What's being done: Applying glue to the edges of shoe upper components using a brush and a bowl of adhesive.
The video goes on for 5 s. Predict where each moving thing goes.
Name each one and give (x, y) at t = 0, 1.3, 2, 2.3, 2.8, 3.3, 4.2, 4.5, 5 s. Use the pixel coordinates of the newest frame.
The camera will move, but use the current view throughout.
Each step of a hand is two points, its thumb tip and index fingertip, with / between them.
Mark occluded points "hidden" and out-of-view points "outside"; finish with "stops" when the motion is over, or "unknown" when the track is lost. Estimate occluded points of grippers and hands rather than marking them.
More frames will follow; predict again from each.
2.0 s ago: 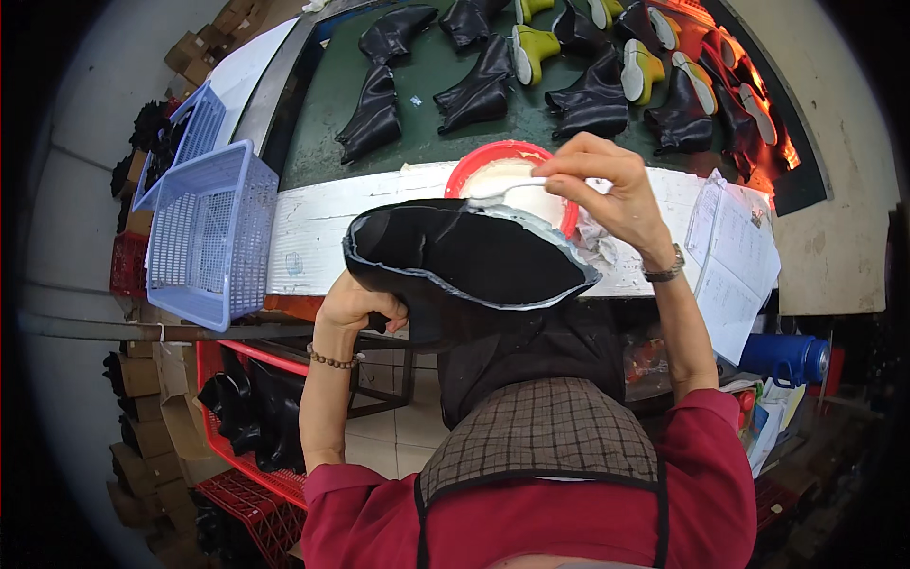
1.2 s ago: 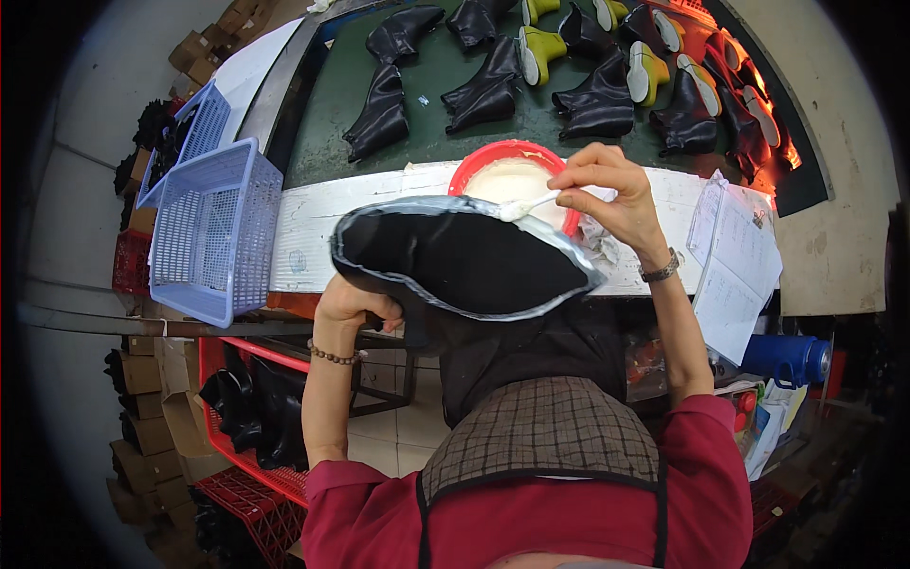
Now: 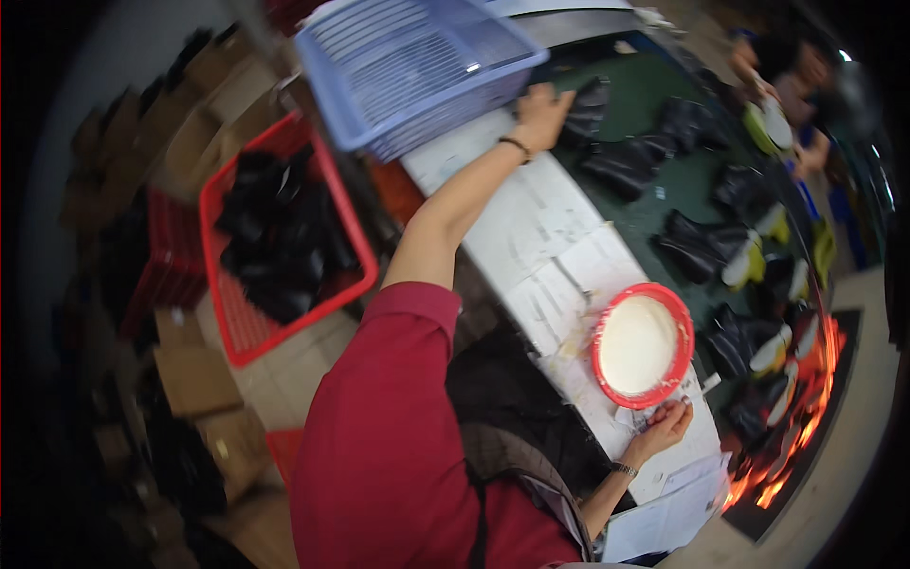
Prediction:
white glue toothbrush: (697, 394) (695, 385) (659, 381) (656, 382) (652, 388) (642, 382) (677, 354) (662, 387) (665, 384)
black boot upper: hidden (280, 210) (530, 243) (512, 233) (532, 345) (582, 342) (551, 291) (556, 261) (572, 248)
left hand: (535, 103)/(544, 86) (286, 215)/(286, 195) (549, 267)/(554, 192) (531, 240)/(546, 191) (577, 350)/(569, 325) (619, 307)/(616, 298) (598, 285)/(597, 249) (524, 303)/(558, 215) (498, 279)/(563, 247)
right hand: (681, 397)/(681, 388) (679, 396)/(679, 389) (663, 395)/(670, 390) (663, 404)/(665, 402) (668, 402)/(676, 390) (649, 398)/(658, 392) (683, 370)/(688, 362) (667, 397)/(672, 395) (666, 401)/(668, 398)

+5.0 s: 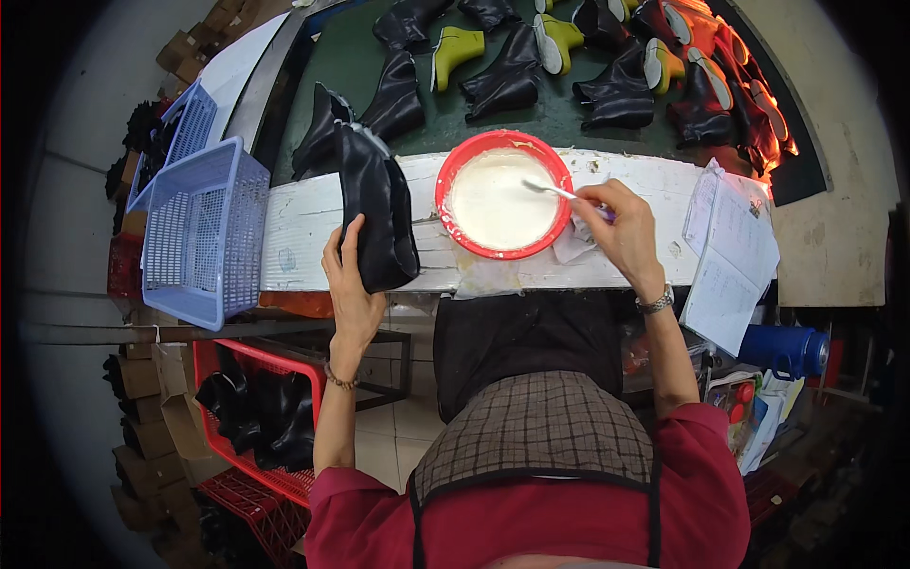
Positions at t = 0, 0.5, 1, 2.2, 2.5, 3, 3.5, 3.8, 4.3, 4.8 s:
white glue toothbrush: (562, 195) (528, 150) (508, 233) (530, 190) (503, 195) (468, 202) (613, 152) (613, 166) (621, 171) (623, 152)
black boot upper: (377, 209) (443, 208) (417, 142) (424, 250) (469, 272) (502, 286) (315, 88) (319, 41) (356, 41) (356, 41)
left hand: (369, 282)/(363, 218) (425, 281)/(412, 225) (416, 219)/(391, 158) (366, 308)/(378, 275) (396, 318)/(420, 282) (423, 322)/(455, 286) (312, 133)/(315, 131) (317, 59)/(316, 63) (345, 108)/(320, 72) (320, 154)/(311, 128)
right hand: (579, 205)/(582, 200) (551, 171)/(553, 158) (538, 234)/(535, 217) (557, 194)/(551, 183) (532, 191)/(525, 181) (496, 196)/(493, 182) (610, 174)/(605, 173) (614, 186)/(609, 184) (621, 189)/(616, 188) (617, 172)/(613, 169)

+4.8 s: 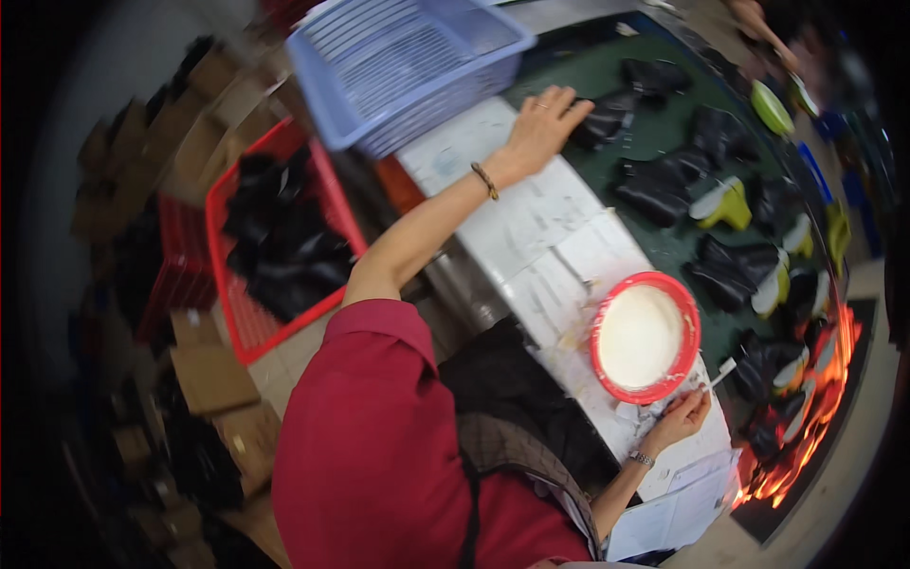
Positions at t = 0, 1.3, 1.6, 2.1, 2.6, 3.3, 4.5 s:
white glue toothbrush: (714, 381) (719, 366) (673, 376) (665, 367) (640, 375) (671, 357) (637, 358)
black boot upper: hidden (511, 200) (534, 225) (541, 333) (579, 320) (561, 257) (609, 280)
left hand: (559, 130)/(579, 106) (484, 188)/(483, 152) (556, 235)/(570, 169) (565, 329)/(577, 305) (612, 296)/(613, 276) (591, 236)/(596, 194) (516, 304)/(585, 268)
right hand: (697, 388)/(696, 381) (704, 384)/(703, 373) (676, 392)/(680, 385) (674, 392)/(681, 383) (647, 394)/(655, 386) (678, 368)/(684, 360) (645, 380)/(652, 373)

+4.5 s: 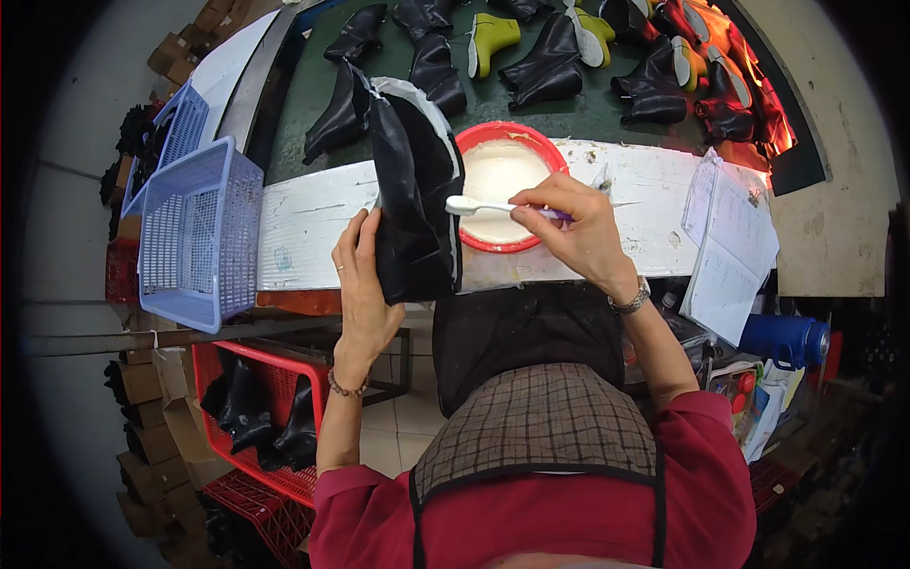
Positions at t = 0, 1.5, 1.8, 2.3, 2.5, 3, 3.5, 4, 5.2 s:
white glue toothbrush: (498, 208) (491, 186) (515, 189) (499, 194) (494, 207) (536, 124) (603, 151) (618, 172) (609, 146)
black boot upper: (415, 192) (417, 254) (421, 258) (484, 277) (500, 286) (411, 224) (273, 108) (304, 65) (315, 59)
left hand: (391, 281)/(377, 210) (366, 306)/(368, 278) (364, 311)/(367, 261) (414, 320)/(439, 287) (422, 322)/(451, 294) (381, 299)/(409, 264) (280, 146)/(277, 152) (292, 90)/(273, 100) (263, 395)/(231, 390)
right hand: (524, 212)/(525, 201) (529, 182)/(528, 168) (545, 191)/(543, 180) (532, 187)/(526, 172) (527, 195)/(521, 180) (557, 141)/(548, 131) (608, 168)/(599, 170) (617, 186)/(608, 189) (612, 159)/(604, 164)

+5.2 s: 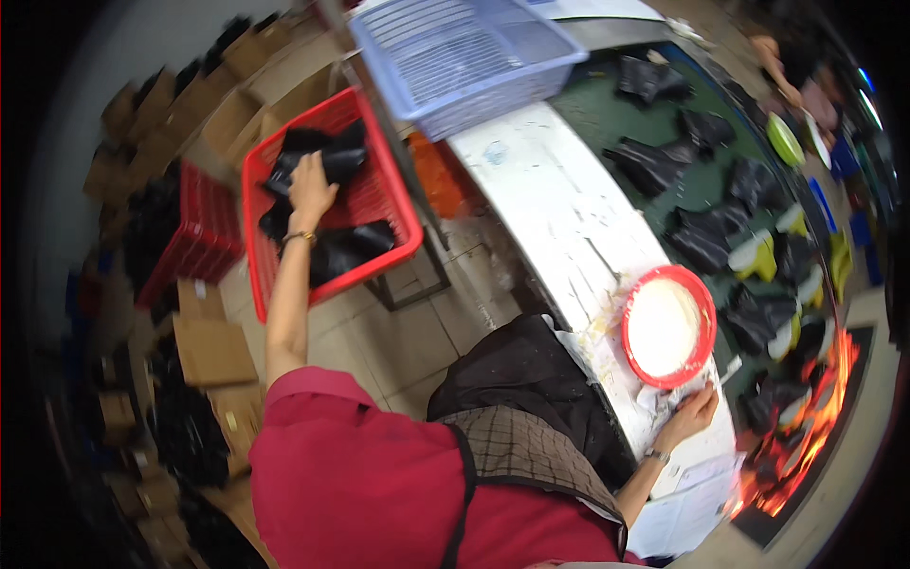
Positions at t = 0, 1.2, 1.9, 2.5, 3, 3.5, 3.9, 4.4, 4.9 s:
white glue toothbrush: (719, 380) (685, 363) (701, 348) (697, 348) (692, 363) (684, 342) (719, 329) (706, 339) (675, 348)
black boot upper: (321, 154) (597, 304) (602, 331) (609, 245) (587, 226) (641, 246) (671, 276) (704, 258) (681, 236)
left hand: (338, 187)/(325, 152) (632, 292)/(632, 281) (637, 340)/(633, 333) (649, 225)/(638, 210) (525, 271)/(582, 207) (551, 262)/(619, 227) (591, 290)/(644, 248) (636, 273)/(675, 229) (621, 242)/(650, 209)
right hand: (712, 388)/(703, 383) (688, 375)/(694, 371) (706, 371)/(715, 359) (699, 370)/(704, 361) (691, 380)/(701, 372) (695, 365)/(699, 358) (719, 353)/(730, 345) (709, 365)/(721, 357) (680, 367)/(684, 362)

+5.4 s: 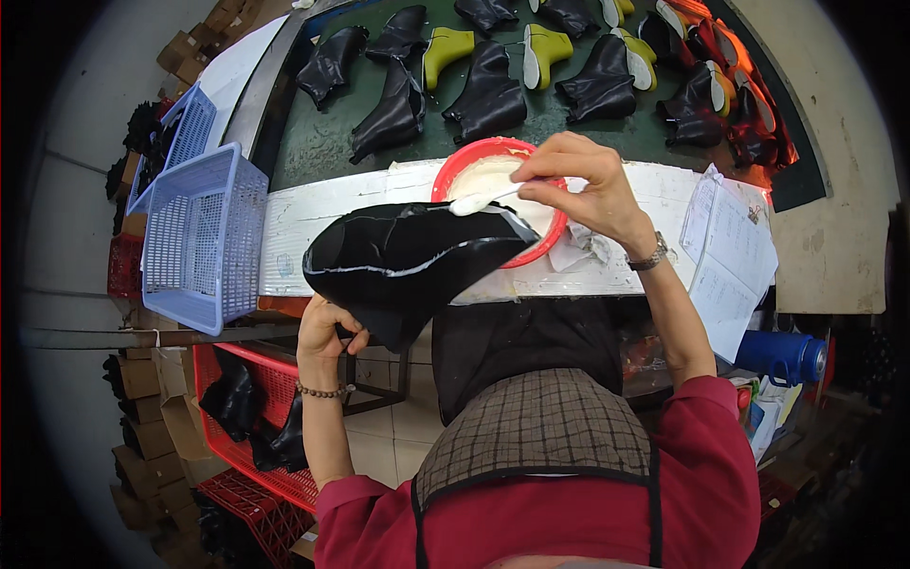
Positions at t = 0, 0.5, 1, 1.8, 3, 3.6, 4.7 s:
white glue toothbrush: (496, 195) (514, 190) (537, 206) (484, 197) (596, 164) (603, 169) (570, 162)
black boot upper: (409, 267) (399, 268) (397, 263) (441, 285) (304, 165) (323, 127) hidden
left hand: (349, 321)/(357, 280) (329, 308)/(331, 270) (336, 330)/(348, 296) (365, 341)/(391, 286) (300, 213)/(293, 186) (287, 210)/(277, 185) (448, 211)/(428, 168)
right hand: (534, 189)/(528, 176) (545, 197)/(542, 184) (559, 200)/(558, 192) (517, 197)/(511, 184) (597, 178)/(591, 186) (600, 185)/(596, 186) (564, 181)/(572, 178)

